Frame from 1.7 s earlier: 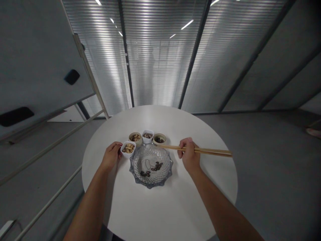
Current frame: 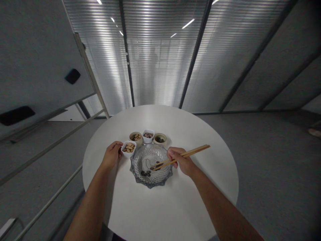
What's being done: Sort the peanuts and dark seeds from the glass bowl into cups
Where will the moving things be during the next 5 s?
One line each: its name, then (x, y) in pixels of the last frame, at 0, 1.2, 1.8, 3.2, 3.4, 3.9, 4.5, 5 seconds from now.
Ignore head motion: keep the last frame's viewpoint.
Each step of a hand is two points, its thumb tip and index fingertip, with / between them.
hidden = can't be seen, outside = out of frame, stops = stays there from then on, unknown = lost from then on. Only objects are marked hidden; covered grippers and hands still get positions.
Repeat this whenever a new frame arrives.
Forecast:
pair of wooden chopsticks: (182, 157) (190, 153) (200, 153) (177, 160) stops
dark seed: (152, 168) (153, 153) hidden hidden hidden hidden hidden hidden
right hand: (169, 151)/(172, 162) (182, 140)/(177, 153) (191, 139)/(182, 147) (165, 153)/(168, 164) (162, 155)/(166, 166) (162, 152)/(167, 164) (162, 153)/(165, 165) (166, 151)/(165, 163)

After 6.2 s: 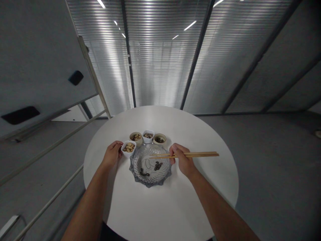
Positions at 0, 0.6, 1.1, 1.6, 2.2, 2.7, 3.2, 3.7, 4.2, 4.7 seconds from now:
pair of wooden chopsticks: (183, 155) (173, 166) (172, 165) (170, 167) (169, 167) (173, 165) (172, 166) (171, 167) (173, 167) (193, 156)
dark seed: hidden hidden (141, 170) (140, 165) (139, 165) (141, 163) (142, 165) (142, 164) (142, 162) hidden
right hand: (172, 146)/(171, 157) (157, 160)/(161, 170) (157, 158)/(163, 169) (154, 161)/(159, 171) (154, 159)/(158, 169) (160, 157)/(161, 167) (160, 157)/(160, 168) (156, 158)/(161, 168) (159, 157)/(161, 168) (184, 142)/(177, 150)

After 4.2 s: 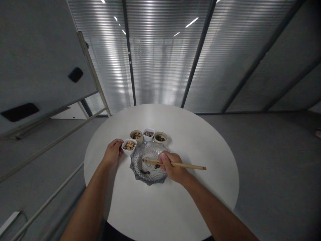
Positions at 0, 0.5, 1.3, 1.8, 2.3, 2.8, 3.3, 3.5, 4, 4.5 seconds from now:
pair of wooden chopsticks: (175, 165) (196, 155) (186, 153) (185, 155) (193, 150) (188, 152) stops
right hand: (161, 154)/(163, 166) (186, 140)/(179, 148) (179, 140)/(171, 154) (169, 150)/(174, 161) (179, 143)/(180, 154) (174, 144)/(175, 156) (172, 144)/(175, 155) (173, 143)/(174, 155) (174, 143)/(174, 156) (175, 142)/(175, 154)

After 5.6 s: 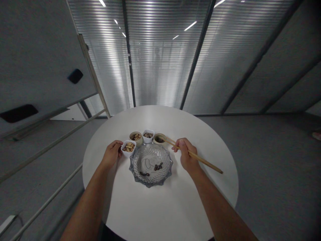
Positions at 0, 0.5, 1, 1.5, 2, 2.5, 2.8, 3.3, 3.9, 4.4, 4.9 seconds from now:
pair of wooden chopsticks: (192, 154) (190, 153) (187, 156) (187, 157) (188, 155) (186, 156) (185, 157) (184, 156) (182, 155) (191, 149) (196, 147)
dark seed: hidden hidden hidden hidden hidden hidden hidden hidden (154, 166) (153, 150) hidden
right hand: (181, 140)/(176, 148) (177, 145)/(179, 157) (172, 151)/(177, 163) (171, 152)/(177, 164) (173, 150)/(177, 161) (171, 148)/(174, 162) (170, 150)/(173, 163) (170, 149)/(171, 161) (167, 147)/(170, 159) (184, 136)/(180, 149) (189, 133)/(184, 142)

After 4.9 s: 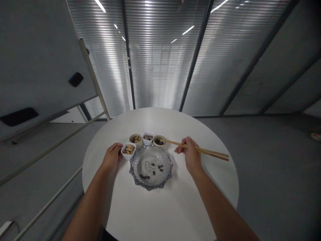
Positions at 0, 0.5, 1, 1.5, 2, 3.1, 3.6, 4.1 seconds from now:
pair of wooden chopsticks: (196, 149) (194, 151) (194, 152) (189, 156) (182, 157) (183, 156) (191, 148) (196, 146)
dark seed: (153, 165) (153, 165) (153, 165) (153, 165) (154, 164) (154, 163) (154, 146) hidden
right hand: (188, 135)/(183, 144) (185, 139)/(181, 151) (181, 144)/(181, 156) (176, 146)/(176, 159) (171, 147)/(170, 160) (171, 147)/(171, 160) (191, 136)/(186, 147) (194, 135)/(190, 142)

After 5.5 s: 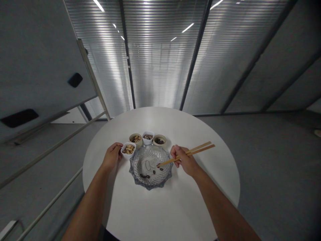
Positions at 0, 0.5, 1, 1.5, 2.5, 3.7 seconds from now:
right hand: (175, 145)/(175, 159) (171, 150)/(174, 162) (171, 151)/(172, 162) (171, 151)/(173, 162) (171, 150)/(173, 163) (183, 140)/(177, 148)

